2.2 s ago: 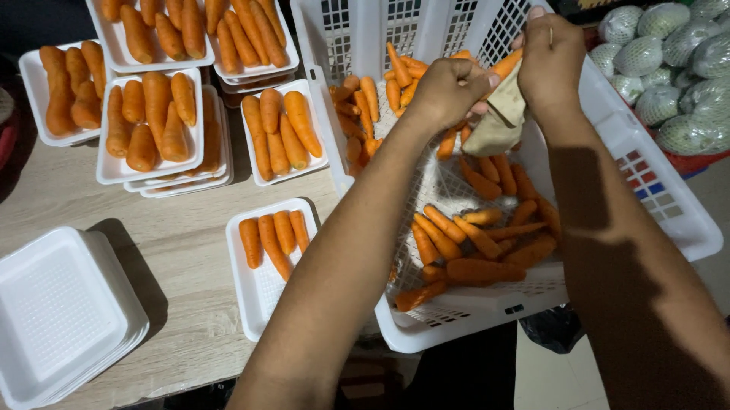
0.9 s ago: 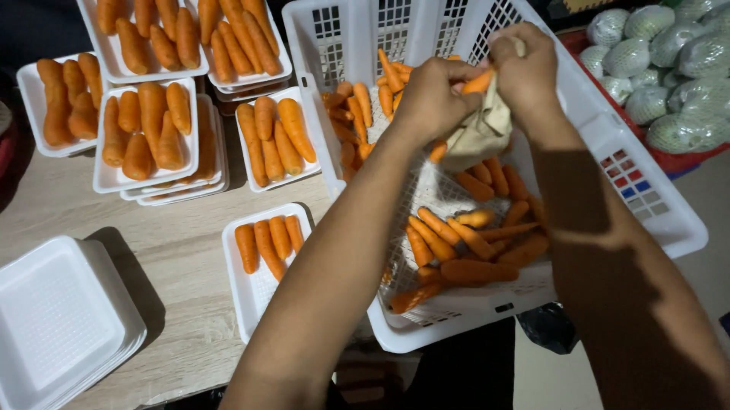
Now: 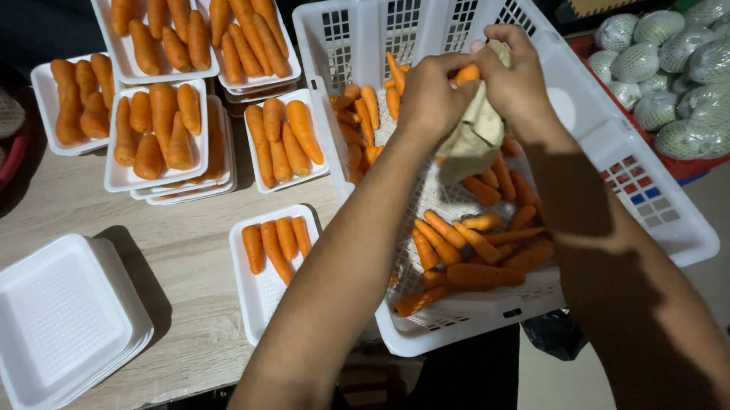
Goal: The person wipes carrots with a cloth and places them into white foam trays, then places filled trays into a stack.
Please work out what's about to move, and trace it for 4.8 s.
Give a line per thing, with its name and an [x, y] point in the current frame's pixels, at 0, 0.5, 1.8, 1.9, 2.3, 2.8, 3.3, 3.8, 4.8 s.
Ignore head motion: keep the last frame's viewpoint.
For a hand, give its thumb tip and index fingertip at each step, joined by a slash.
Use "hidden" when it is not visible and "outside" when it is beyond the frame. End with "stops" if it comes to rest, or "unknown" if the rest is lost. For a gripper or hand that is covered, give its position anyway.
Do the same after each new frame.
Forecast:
beige cloth: [476, 131] [505, 125] [479, 125] [482, 126] [476, 123] [479, 134] [477, 135] [468, 142] [484, 135]
tapered orange carrot: [468, 75] [501, 76] [470, 53] [474, 53] [457, 51] [475, 74] [486, 67] [466, 51] [452, 69]
left hand: [474, 79]/[482, 58] [502, 87]/[509, 61] [481, 60]/[471, 46] [483, 56]/[474, 46] [458, 43]/[460, 71] [479, 86]/[482, 61] [484, 81]/[489, 49] [467, 62]/[466, 49] [475, 69]/[462, 93]
right hand: [478, 45]/[482, 36] [537, 42]/[537, 52] [494, 43]/[501, 64] [496, 43]/[504, 63] [492, 30]/[490, 47] [491, 44]/[494, 69] [509, 26]/[484, 56] [491, 22]/[449, 65] [498, 43]/[504, 78]

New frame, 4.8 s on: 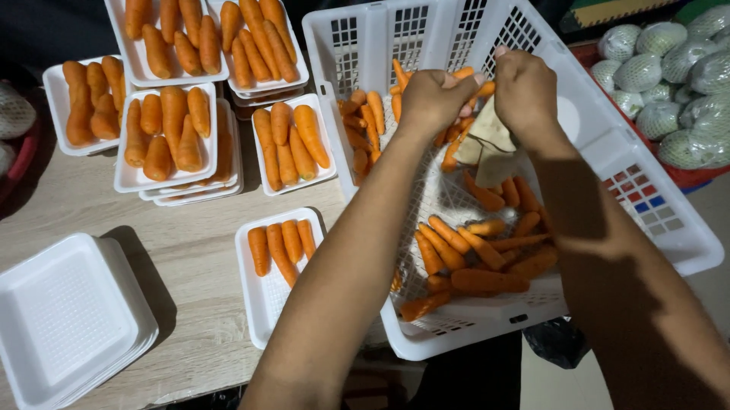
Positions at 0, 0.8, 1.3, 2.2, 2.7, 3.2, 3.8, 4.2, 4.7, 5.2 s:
beige cloth: [490, 141] [514, 144] [509, 146] [507, 145] [501, 141] [509, 122] [511, 118] [509, 101] [472, 124] [493, 131]
tapered orange carrot: [461, 76] [500, 26] [281, 195] [274, 293] stops
tapered orange carrot: [485, 196] [485, 196] [485, 196] [485, 196] [485, 196] hidden hidden hidden [464, 72] [504, 85]
left hand: [483, 76]/[471, 100] [491, 47]/[473, 36] [285, 219]/[281, 206] [289, 304]/[273, 315] [319, 264]/[298, 263] [498, 204]/[499, 196] [498, 191]/[492, 176] [459, 157]/[441, 144] [478, 77]/[487, 58] [506, 99]/[513, 80]
right hand: [506, 52]/[511, 85] [529, 56]/[522, 87] [530, 57]/[534, 97] [528, 55]/[521, 93] [524, 48]/[524, 83] [529, 48]/[548, 55] [534, 48]/[544, 54] [553, 34]/[554, 42] [485, 49]/[473, 33] [524, 57]/[507, 66]

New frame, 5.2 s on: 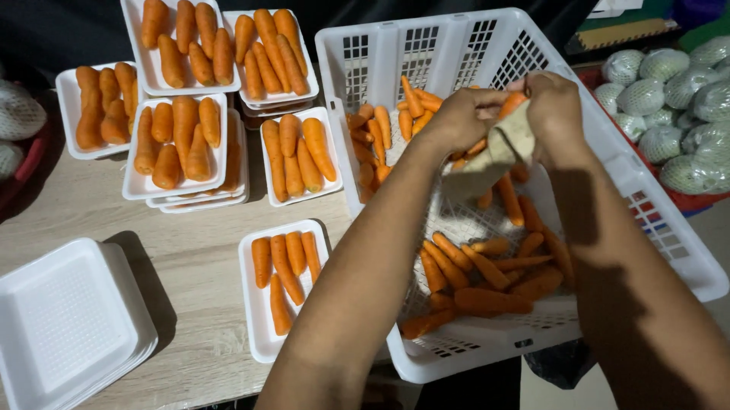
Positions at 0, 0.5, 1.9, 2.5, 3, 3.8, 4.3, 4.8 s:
beige cloth: [497, 150] [482, 158] [482, 152] [501, 150] [490, 158] [485, 166] [502, 162] [490, 156]
tapered orange carrot: [510, 106] [486, 107] [491, 109] [518, 89] [511, 91] [493, 111] [509, 116] [503, 101]
left hand: [511, 120]/[518, 101] [485, 111]/[487, 111] [506, 89]/[484, 118] [521, 101]/[533, 72] [518, 111]/[520, 93] [481, 103]/[484, 115] [506, 129]/[514, 115] [498, 110]/[510, 101]
right hand: [530, 80]/[513, 88] [505, 73]/[485, 84] [526, 62]/[505, 86] [556, 62]/[547, 90] [543, 68]/[539, 97] [509, 76]/[504, 101] [536, 88]/[520, 99] [524, 68]/[518, 100]

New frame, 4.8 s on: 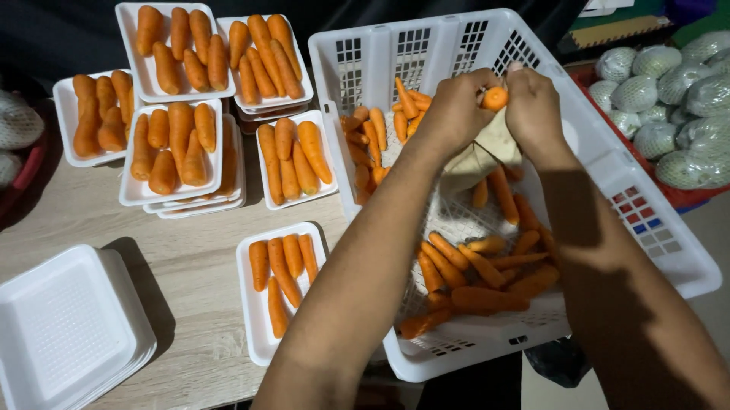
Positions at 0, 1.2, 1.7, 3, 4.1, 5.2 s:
beige cloth: [484, 154] [502, 165] [501, 169] [493, 160] [495, 153] [487, 153]
tapered orange carrot: [494, 99] [340, 134] [235, 321] [265, 318] stops
left hand: [490, 108]/[502, 99] [332, 150]/[308, 110] [221, 352]/[206, 324] [399, 270]/[403, 244] [426, 157]/[398, 137] [486, 138]/[493, 119]
right hand: [515, 66]/[510, 98] [516, 86]/[509, 114] [518, 99]/[513, 120] [514, 79]/[513, 107] [516, 71]/[511, 95] [535, 61]/[524, 87]

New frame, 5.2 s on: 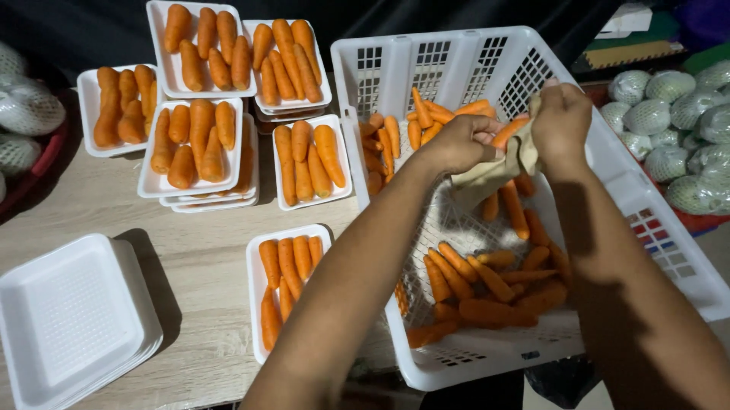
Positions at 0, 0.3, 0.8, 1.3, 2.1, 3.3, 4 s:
beige cloth: [500, 167] [494, 167] [495, 172] [484, 179] [480, 168] [495, 181] [495, 186]
short orange carrot: [509, 132] [499, 116] [507, 121] [497, 121] [485, 107] [490, 121] [491, 122]
left hand: [500, 153]/[508, 134] [494, 137]/[501, 123] [498, 139]/[509, 109] [499, 135]/[513, 107] [491, 120]/[493, 102] [501, 135]/[510, 104] [496, 141]/[501, 119]
right hand: [553, 80]/[540, 104] [523, 77]/[522, 94] [531, 85]/[512, 109] [515, 86]/[502, 112] [511, 81]/[504, 96] [521, 90]/[509, 110] [508, 98]/[496, 117]

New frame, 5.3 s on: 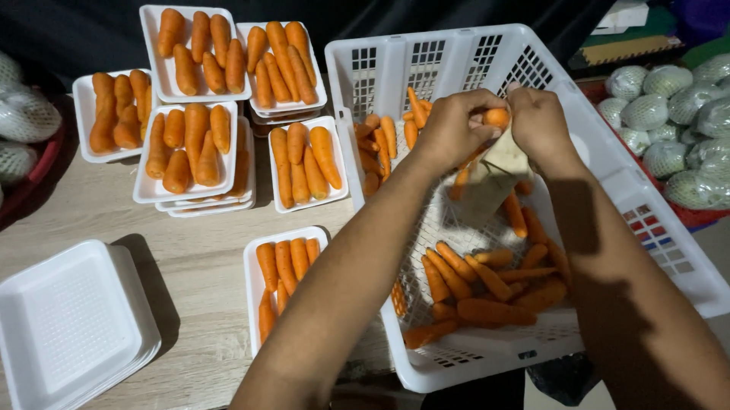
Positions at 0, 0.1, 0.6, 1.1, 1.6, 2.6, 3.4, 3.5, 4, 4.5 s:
beige cloth: [493, 178] [494, 171] [493, 171] [493, 176] [497, 176] [497, 179] [505, 162] [502, 165] [507, 150] [491, 172]
short orange carrot: [496, 117] [498, 114] [473, 88] [384, 109] [304, 285] [314, 286] stops
small yellowish carrot: [492, 257] [492, 257] [492, 257] [492, 257] [492, 257] [492, 257] hidden hidden hidden [476, 119]
left hand: [498, 130]/[507, 103] [499, 127]/[504, 98] [475, 95]/[465, 88] [384, 118]/[369, 89] [308, 285]/[300, 268] [327, 299]/[309, 281] [492, 189]/[496, 202] [511, 194]/[512, 206] [509, 176]/[497, 175] [482, 129]/[487, 130]
right hand: [517, 89]/[504, 110] [525, 86]/[506, 110] [518, 79]/[498, 105] [510, 83]/[494, 108] [506, 87]/[493, 113] [506, 85]/[492, 111] [513, 82]/[526, 109] [513, 82]/[524, 105] [521, 78]/[531, 92] [493, 86]/[500, 108]

